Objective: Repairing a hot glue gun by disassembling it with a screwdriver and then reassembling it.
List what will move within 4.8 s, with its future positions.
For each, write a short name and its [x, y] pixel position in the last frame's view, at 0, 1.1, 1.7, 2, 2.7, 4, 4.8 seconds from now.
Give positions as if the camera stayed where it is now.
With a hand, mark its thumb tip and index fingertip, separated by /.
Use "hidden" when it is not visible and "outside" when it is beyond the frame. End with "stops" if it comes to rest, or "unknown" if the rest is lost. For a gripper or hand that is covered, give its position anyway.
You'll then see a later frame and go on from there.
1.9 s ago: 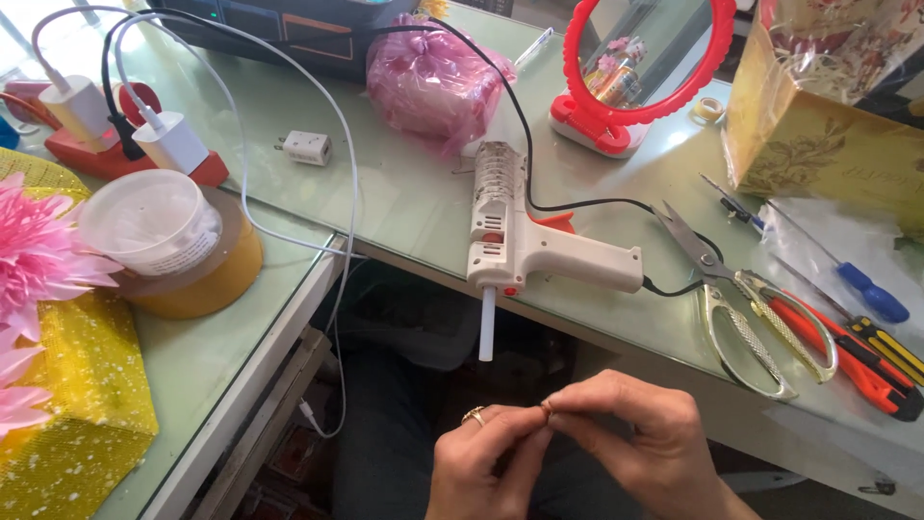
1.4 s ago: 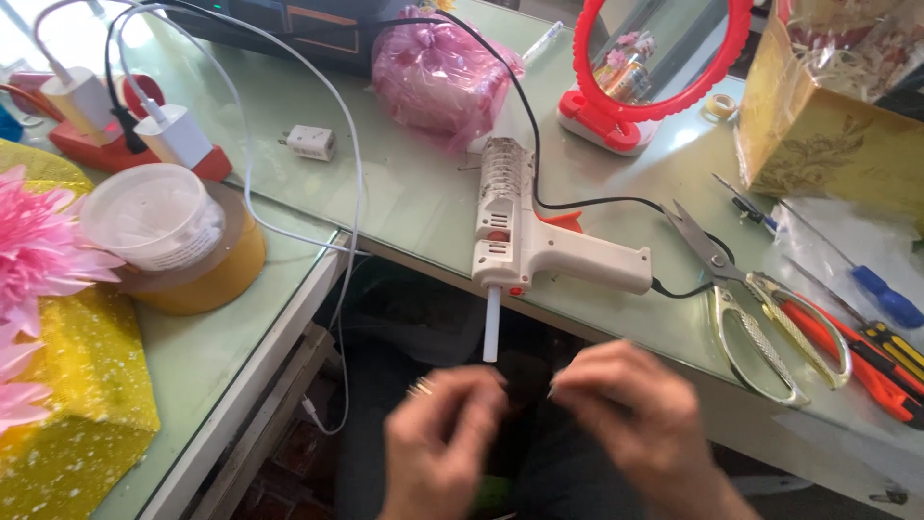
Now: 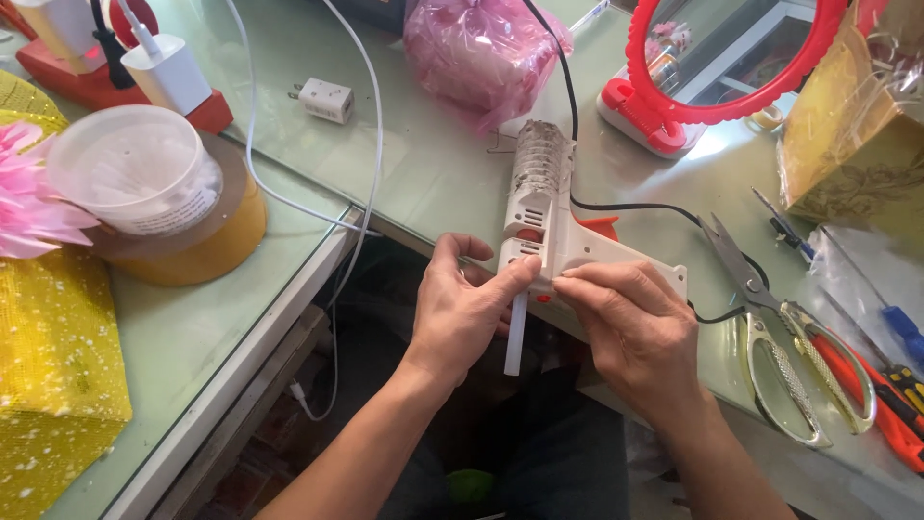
blue-handled screwdriver: [885, 311] [885, 311] [908, 299] [732, 274] [708, 266] [706, 260] [641, 238]
right hand: [565, 290]/[553, 283] outside/[916, 353] outside [789, 278]/[761, 248] [752, 272]/[732, 241] [749, 261]/[725, 230] [667, 212]/[661, 147]

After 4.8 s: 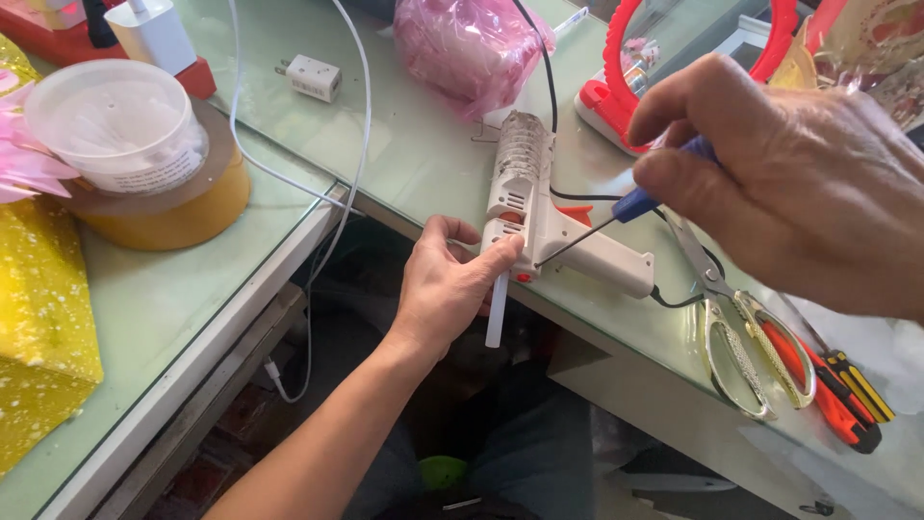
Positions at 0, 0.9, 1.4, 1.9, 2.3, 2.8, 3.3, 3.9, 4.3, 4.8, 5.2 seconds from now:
white hot glue gun: [543, 225] [534, 218] [518, 222] [512, 225] [545, 223] [561, 216] [558, 220] [567, 215] [573, 224] stops
blue-handled screwdriver: [621, 214] [622, 173] [683, 165] [728, 160] [631, 190] [622, 178] [634, 185] [662, 194] [645, 194] [673, 209] [663, 207]
left hand: [518, 236]/[481, 241] [498, 243]/[466, 243] [484, 250]/[457, 242] [478, 255]/[451, 241] [557, 255]/[527, 215] [589, 233]/[589, 226] [584, 236]/[591, 228] [583, 242]/[594, 239] [590, 246]/[601, 238] [592, 249]/[601, 247] [588, 247]/[594, 255]
right hand: [647, 186]/[642, 128] [669, 160]/[623, 89] unknown

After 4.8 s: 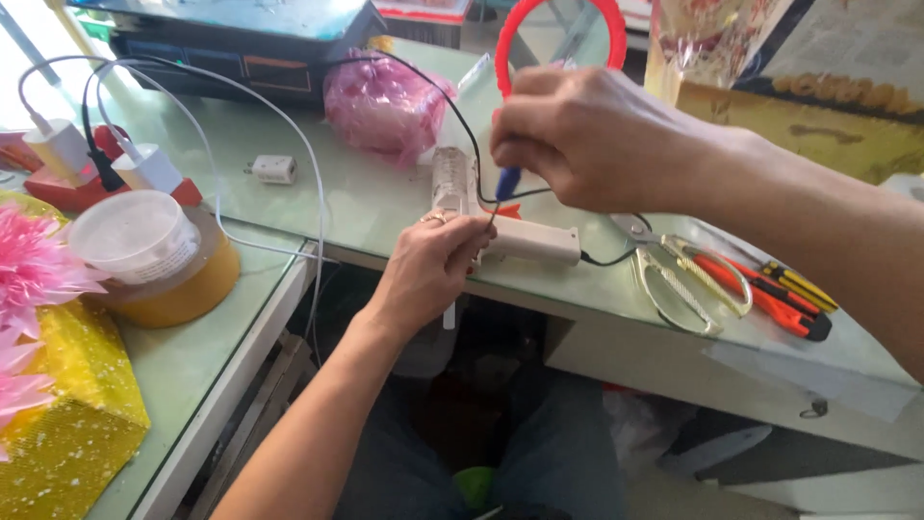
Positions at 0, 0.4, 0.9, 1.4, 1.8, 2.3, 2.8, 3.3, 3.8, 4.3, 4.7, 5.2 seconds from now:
blue-handled screwdriver: [504, 189] [501, 190] [509, 185] [508, 183] [503, 182] [512, 170] [721, 105] [588, 218] [586, 204] [584, 206] [598, 193] [658, 187]
left hand: [485, 237]/[494, 234] [480, 236]/[490, 241] [482, 237]/[489, 244] [481, 239]/[493, 238] [478, 240]/[489, 240] [482, 236]/[489, 240] [538, 312]/[542, 301] [540, 287]/[537, 266] [525, 236]/[548, 263] [527, 240]/[559, 265] [465, 346]/[473, 340] [426, 278]/[450, 288]
right hand: [499, 153]/[500, 160] [498, 160]/[474, 132] [503, 153]/[478, 118] [473, 139]/[561, 124] [487, 157]/[518, 129] [469, 128]/[564, 126] [770, 101]/[771, 89] [568, 276]/[572, 227] [561, 267]/[573, 223] [558, 269]/[572, 225] [611, 225]/[598, 199] [673, 141]/[669, 139]

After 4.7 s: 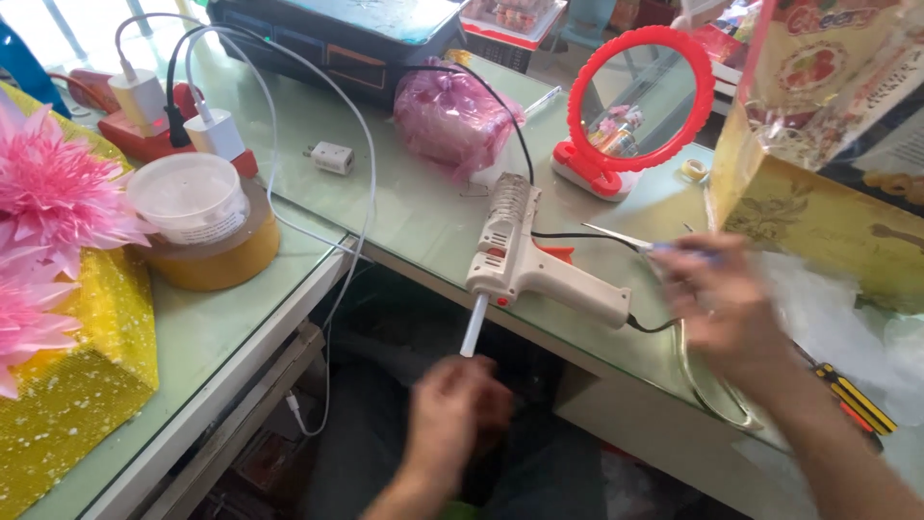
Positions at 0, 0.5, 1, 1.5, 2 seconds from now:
blue-handled screwdriver: [657, 248] [728, 258] [671, 292] [619, 324] [570, 353]
left hand: [484, 372]/[493, 368] [460, 295]/[481, 311] [473, 286]/[486, 292] [472, 294]/[490, 298] [495, 301]/[512, 302]
right hand: [664, 284]/[656, 255] [755, 215]/[750, 211] [534, 328]/[543, 290] [521, 311]/[537, 304] [557, 308]/[550, 301]

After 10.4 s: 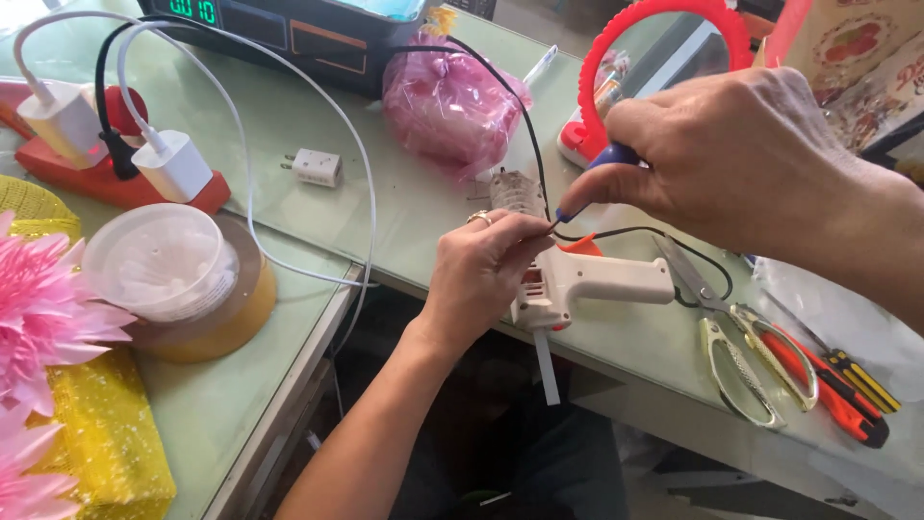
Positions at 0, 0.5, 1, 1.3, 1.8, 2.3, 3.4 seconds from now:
left hand: [548, 243]/[549, 228] [550, 246]/[552, 230] [543, 247]/[554, 230] [540, 245]/[550, 228] [548, 246]/[553, 227] [548, 246]/[557, 223] [563, 307]/[515, 269]
right hand: [567, 200]/[648, 154] [584, 196]/[579, 135] [576, 171]/[657, 164] [590, 198]/[599, 159] [584, 195]/[602, 158] [571, 187]/[595, 163] [545, 195]/[620, 172]

